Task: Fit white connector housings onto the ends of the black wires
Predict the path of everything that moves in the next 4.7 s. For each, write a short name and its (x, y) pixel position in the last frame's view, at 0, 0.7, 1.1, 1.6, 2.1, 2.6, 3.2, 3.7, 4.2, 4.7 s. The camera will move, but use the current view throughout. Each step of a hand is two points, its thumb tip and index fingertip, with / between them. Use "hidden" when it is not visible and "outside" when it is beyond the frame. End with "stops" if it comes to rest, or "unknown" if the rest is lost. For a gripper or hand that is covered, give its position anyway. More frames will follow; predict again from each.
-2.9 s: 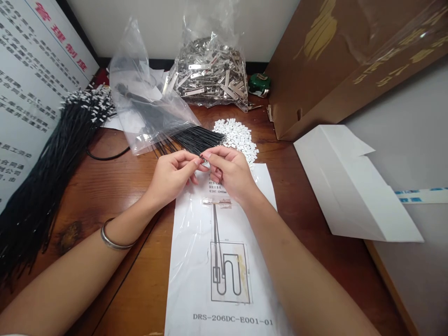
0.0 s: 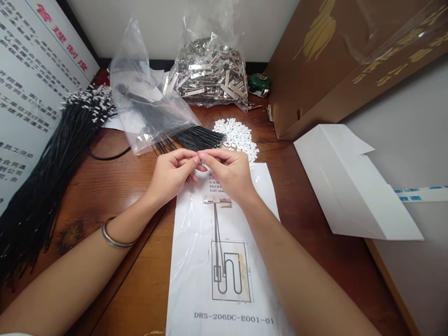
small white connector housing: (199, 154) (243, 134) hidden hidden hidden hidden hidden hidden hidden hidden
small white connector housing: hidden hidden hidden (232, 153) (201, 152) (203, 154) (205, 160) stops
right hand: (200, 154)/(196, 157) (245, 134)/(237, 136) (241, 158)/(235, 158) (238, 156)/(234, 157) (200, 151)/(202, 153) (203, 153)/(207, 156) (205, 158)/(210, 161) stops

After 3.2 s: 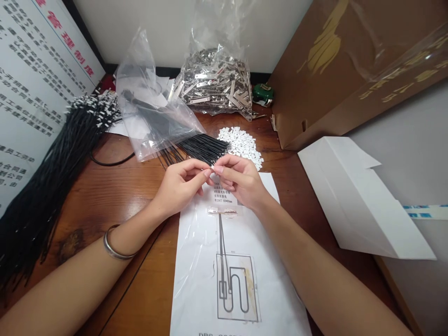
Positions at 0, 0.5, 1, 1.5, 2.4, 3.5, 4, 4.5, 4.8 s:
thin black wire: (148, 254) (148, 251) (148, 252) (149, 254) (147, 255) (145, 240) (148, 237) (145, 246) (141, 240)
small white connector housing: (213, 169) (213, 170) (213, 169) (212, 167) (212, 178) (211, 185) (209, 184) (211, 177) (200, 172)
left hand: (218, 171)/(214, 174) (216, 174)/(215, 178) (221, 175)/(215, 177) (216, 171)/(212, 173) (215, 185)/(209, 189) (221, 190)/(207, 190) (222, 191)/(205, 191) (211, 182)/(210, 188) (201, 171)/(196, 177)
right hand: (213, 168)/(217, 170) (214, 168)/(219, 171) (213, 169)/(219, 171) (212, 167)/(219, 170) (213, 180)/(220, 182) (212, 185)/(220, 188) (208, 184)/(217, 187) (212, 179)/(219, 181) (197, 169)/(205, 174)

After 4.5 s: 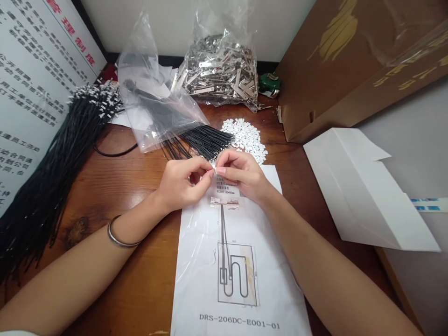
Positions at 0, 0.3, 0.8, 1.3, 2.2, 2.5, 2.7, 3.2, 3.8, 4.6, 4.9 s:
thin black wire: (148, 233) (145, 227) hidden hidden hidden hidden hidden hidden hidden (145, 216) (145, 216)
small white connector housing: (214, 168) (203, 163) (200, 161) (202, 162) (202, 163) (203, 164) (202, 164) (203, 162) (202, 162) (203, 157) (203, 157)
left hand: (214, 173)/(212, 179) (204, 162)/(198, 168) (203, 160)/(196, 164) (205, 162)/(199, 165) (210, 161)/(200, 163) (211, 164)/(201, 165) (209, 164)/(201, 165) (211, 161)/(202, 164) (210, 162)/(199, 165) (211, 153)/(200, 160) (211, 156)/(200, 160)
right hand: (215, 169)/(222, 172) (200, 159)/(208, 164) (201, 159)/(205, 170) (204, 160)/(209, 171) (204, 161)/(206, 171) (204, 161)/(209, 172) (203, 163)/(209, 173) (205, 158)/(208, 170) (204, 161)/(208, 173) (204, 155)/(206, 165) (206, 155)/(207, 166)

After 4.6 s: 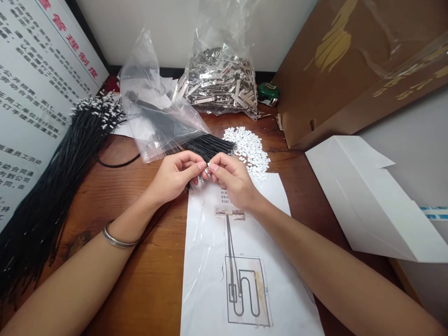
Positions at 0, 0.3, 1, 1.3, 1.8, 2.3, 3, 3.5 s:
thin black wire: (150, 231) (150, 231) (154, 233) (155, 234) (160, 244) (156, 239) (159, 242) (241, 146)
left hand: (218, 164)/(205, 170) (217, 167)/(205, 170) (218, 170)/(206, 174) (215, 173)/(207, 174) (212, 174)/(207, 184) (218, 173)/(204, 183) (217, 171)/(205, 184) (211, 173)/(214, 172)
right hand: (209, 166)/(212, 175) (211, 165)/(212, 176) (210, 165)/(211, 178) (210, 167)/(212, 177) (212, 168)/(213, 180) (211, 169)/(212, 181) (210, 164)/(213, 176) (256, 136)/(248, 147)

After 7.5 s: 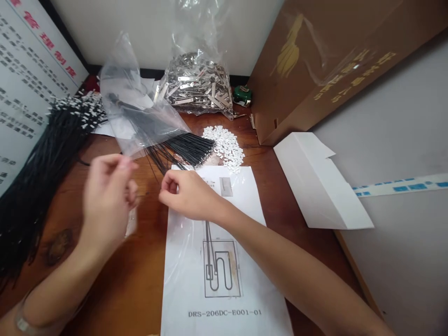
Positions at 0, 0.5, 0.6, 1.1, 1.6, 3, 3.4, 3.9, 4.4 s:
thin black wire: hidden hidden hidden hidden hidden (136, 155) (137, 161) (93, 222) (201, 145)
right hand: (163, 195)/(167, 197) (174, 185)/(173, 186) (181, 179)/(179, 178) (182, 180)/(182, 168) (166, 192)/(162, 172) (159, 177)/(148, 172) (155, 185)/(144, 184) (135, 258)/(127, 256) (186, 147)/(187, 139)

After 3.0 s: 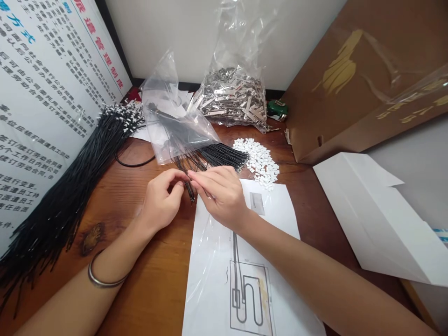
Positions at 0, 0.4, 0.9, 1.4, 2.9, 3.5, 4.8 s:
thin black wire: (175, 159) (174, 164) (139, 219) (238, 154) (163, 265) (169, 258) (165, 258)
left hand: (182, 181)/(190, 182) (194, 186)/(198, 162) (201, 180)/(198, 157) unknown
right hand: (194, 182)/(183, 176) (188, 190)/(178, 187) (176, 264)/(166, 260) (224, 155)/(222, 147) (166, 279)/(148, 273) (209, 182)/(201, 182) (255, 170)/(256, 172)

